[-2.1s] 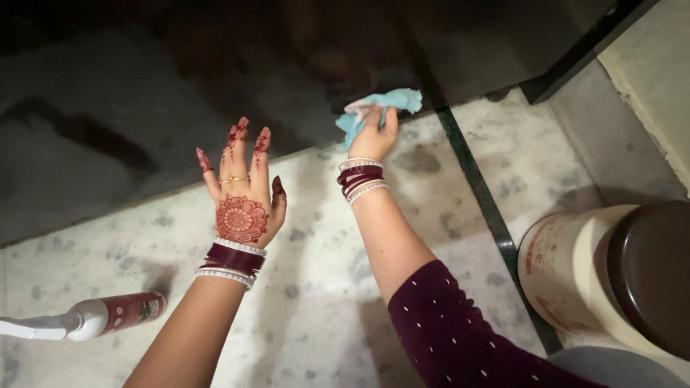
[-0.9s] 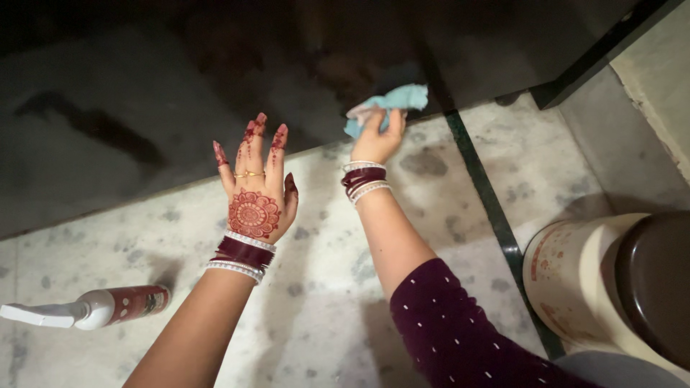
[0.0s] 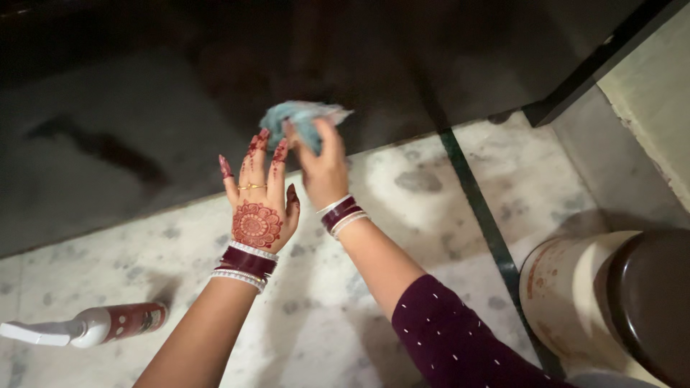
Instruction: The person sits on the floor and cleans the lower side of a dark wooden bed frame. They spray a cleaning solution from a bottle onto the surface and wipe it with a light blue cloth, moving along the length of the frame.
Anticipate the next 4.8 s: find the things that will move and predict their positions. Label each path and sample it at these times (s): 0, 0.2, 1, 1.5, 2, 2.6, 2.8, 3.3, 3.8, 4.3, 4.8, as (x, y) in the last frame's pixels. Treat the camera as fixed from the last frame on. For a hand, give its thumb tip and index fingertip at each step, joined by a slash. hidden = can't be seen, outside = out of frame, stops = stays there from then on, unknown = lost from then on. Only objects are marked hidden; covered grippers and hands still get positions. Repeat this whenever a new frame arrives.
light blue cleaning cloth: (302, 119) (342, 89) (398, 139) (374, 50) (430, 140) (460, 10) outside (556, 102) (535, 113) (541, 3) (395, 36)
left hand: (288, 193)/(282, 141) (289, 190)/(284, 139) (303, 172)/(295, 120) (307, 160)/(296, 113) (343, 156)/(334, 107) (382, 52)/outside (383, 55)/(375, 3) (397, 49)/(373, 6) (404, 51)/outside (334, 121)/(332, 49) (167, 175)/(120, 129)
right hand: (300, 147)/(296, 131) (337, 109)/(344, 93) (379, 147)/(411, 137) (363, 83)/(374, 37) (417, 141)/(435, 137) (428, 52)/(449, 0) (557, 10)/outside (546, 106)/(556, 109) (529, 107)/(538, 118) (481, 15)/outside (325, 66)/(361, 18)

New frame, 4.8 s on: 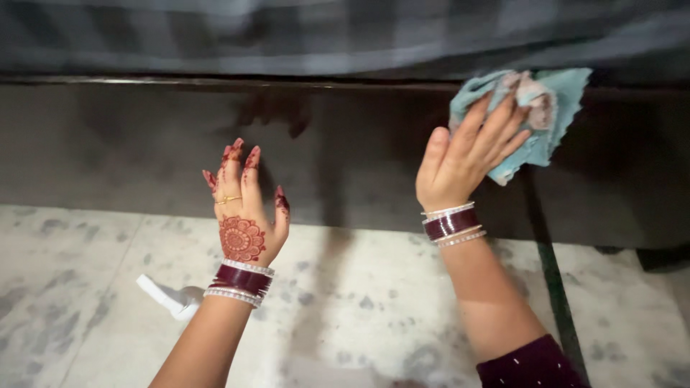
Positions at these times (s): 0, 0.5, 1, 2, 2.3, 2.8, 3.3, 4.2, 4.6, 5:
light blue cleaning cloth: (523, 113) (383, 112) (266, 126) (343, 257) (364, 238) (424, 208) (391, 137) (336, 192) (318, 109) (277, 184)
left hand: (275, 194)/(256, 149) (251, 191)/(214, 153) (222, 202)/(173, 180) (246, 208)/(214, 186) (343, 224)/(329, 217) (358, 231)/(363, 224) (281, 208)/(287, 205) (265, 213)/(273, 208) (267, 213)/(274, 210) (260, 221)/(268, 216)
right hand: (442, 129)/(490, 93) (330, 147)/(342, 105) (258, 173)/(239, 142) (364, 255)/(334, 245) (380, 232)/(379, 209) (437, 227)/(443, 198) (371, 165)/(374, 133) (358, 213)/(341, 207) (334, 142)/(313, 119) (294, 209)/(271, 191)

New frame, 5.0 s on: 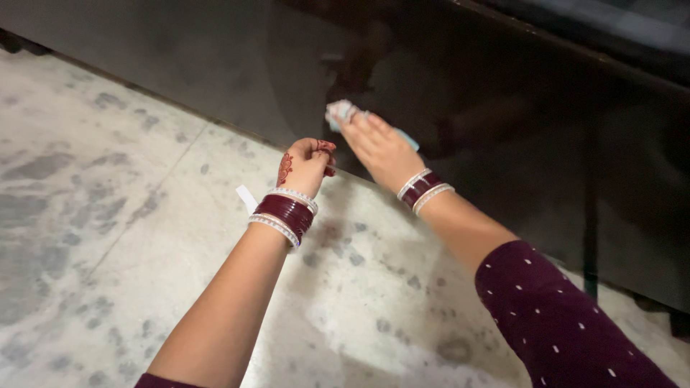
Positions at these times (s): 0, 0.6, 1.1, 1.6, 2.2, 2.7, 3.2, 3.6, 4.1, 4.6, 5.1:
light blue cleaning cloth: (356, 119) (437, 203) (564, 140) (441, 198) (315, 254) (288, 249) (238, 263) (173, 270) (147, 278) (164, 191) (269, 184)
white spray bottle with red label: (248, 200) (248, 200) (248, 200) (248, 200) (248, 200) (277, 225) (222, 241) (152, 241) (125, 243) (141, 151) (267, 133)
left hand: (324, 151)/(333, 149) (318, 156)/(326, 155) (293, 140)/(294, 133) (262, 150)/(248, 137) (212, 170)/(196, 165) (150, 239)/(105, 245) (108, 325)/outside (100, 327)/outside (154, 345)/(40, 370) (151, 321)/(43, 350) (140, 129)/(104, 110)
right hand: (363, 152)/(347, 124) (427, 218)/(407, 201) (572, 165)/(559, 145) (438, 219)/(415, 198) (293, 258)/(306, 186) (266, 228)/(267, 198) (214, 241)/(212, 203) (144, 246)/(152, 221) (118, 254)/(112, 211) (131, 153)/(141, 115) (263, 125)/(290, 87)

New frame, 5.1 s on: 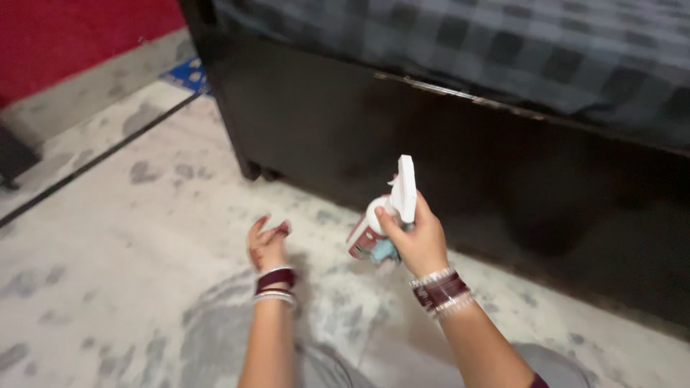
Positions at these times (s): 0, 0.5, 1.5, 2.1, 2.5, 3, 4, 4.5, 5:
light blue cleaning cloth: (384, 253) (383, 268) (417, 282) (419, 283) (453, 281) (477, 279) (529, 308) (517, 310) (485, 310)
white spray bottle with red label: (382, 217) (371, 208) (317, 191) (273, 202) (314, 190) (394, 206) (457, 268) (380, 286) (311, 289)
left hand: (285, 226)/(265, 216) (393, 215)/(388, 196) (316, 185)/(311, 189) (268, 194)/(263, 202) (330, 193)/(322, 195) (421, 238)/(410, 233) (419, 241)/(409, 237) (354, 222)/(343, 224) (311, 228)/(300, 226)
right hand: (379, 212)/(394, 185) (385, 242)/(383, 209) (423, 260)/(417, 244) (423, 259)/(416, 244) (460, 259)/(456, 241) (490, 256)/(486, 236) (550, 282)/(547, 255) (537, 278)/(533, 254) (502, 277)/(495, 254)

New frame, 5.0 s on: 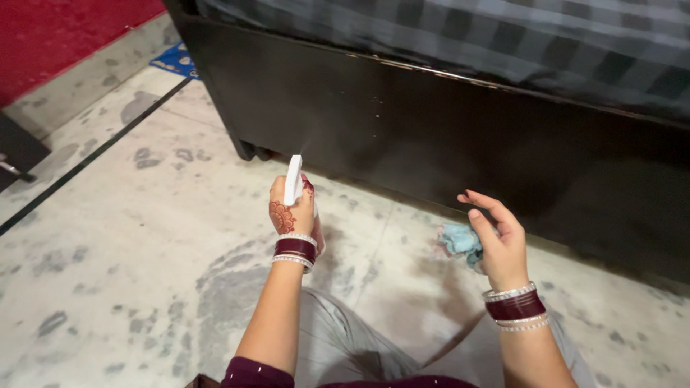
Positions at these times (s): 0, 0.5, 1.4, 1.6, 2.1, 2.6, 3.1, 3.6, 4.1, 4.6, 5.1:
light blue cleaning cloth: (460, 241) (443, 240) (461, 230) (531, 193) outside (603, 109) (500, 96) (432, 84) (403, 97) (399, 157) (418, 188)
white spray bottle with red label: (303, 205) (263, 220) (257, 250) (267, 232) stops
left hand: (308, 184)/(298, 183) (277, 202)/(260, 202) (287, 228)/(278, 252) (336, 203)/(330, 213) (380, 129)/(365, 110) (391, 68)/(391, 49) (388, 62)/(395, 52) (390, 69)/(394, 51) (348, 161)/(343, 145) (344, 186)/(345, 178) (344, 183)/(346, 178)
right hand: (473, 212)/(468, 194) (465, 213)/(443, 210) (504, 211)/(470, 202) (569, 189)/(557, 168) (674, 133)/outside (566, 112)/(614, 88) (467, 101)/(496, 73) (404, 98)/(418, 66) (384, 119)/(380, 91) (393, 178)/(377, 157) (419, 200)/(396, 189)

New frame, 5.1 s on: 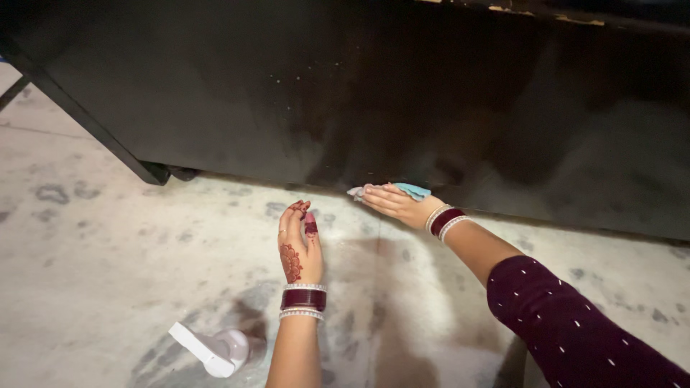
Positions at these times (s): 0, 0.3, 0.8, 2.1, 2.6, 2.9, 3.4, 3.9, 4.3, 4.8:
light blue cleaning cloth: (390, 192) (414, 205) (393, 226) (509, 80) (438, 130) (418, 162) (418, 193) (398, 132) (420, 134) (599, 172)
left hand: (308, 216)/(308, 206) (310, 216)/(310, 207) (360, 229)/(366, 214) (350, 228)/(351, 218) (350, 228)/(351, 220) (345, 227)/(347, 218) (342, 226)/(343, 217) (348, 242)/(349, 231) (362, 235)/(365, 226) (366, 240)/(367, 230)
right hand: (393, 205)/(365, 198) (413, 223)/(384, 208) (416, 213)/(400, 203) (477, 107)/(485, 68) (423, 147)/(406, 126) (418, 178)/(388, 165) (415, 214)/(389, 203) (379, 156)/(367, 127) (419, 152)/(424, 122) (587, 176)/(642, 167)

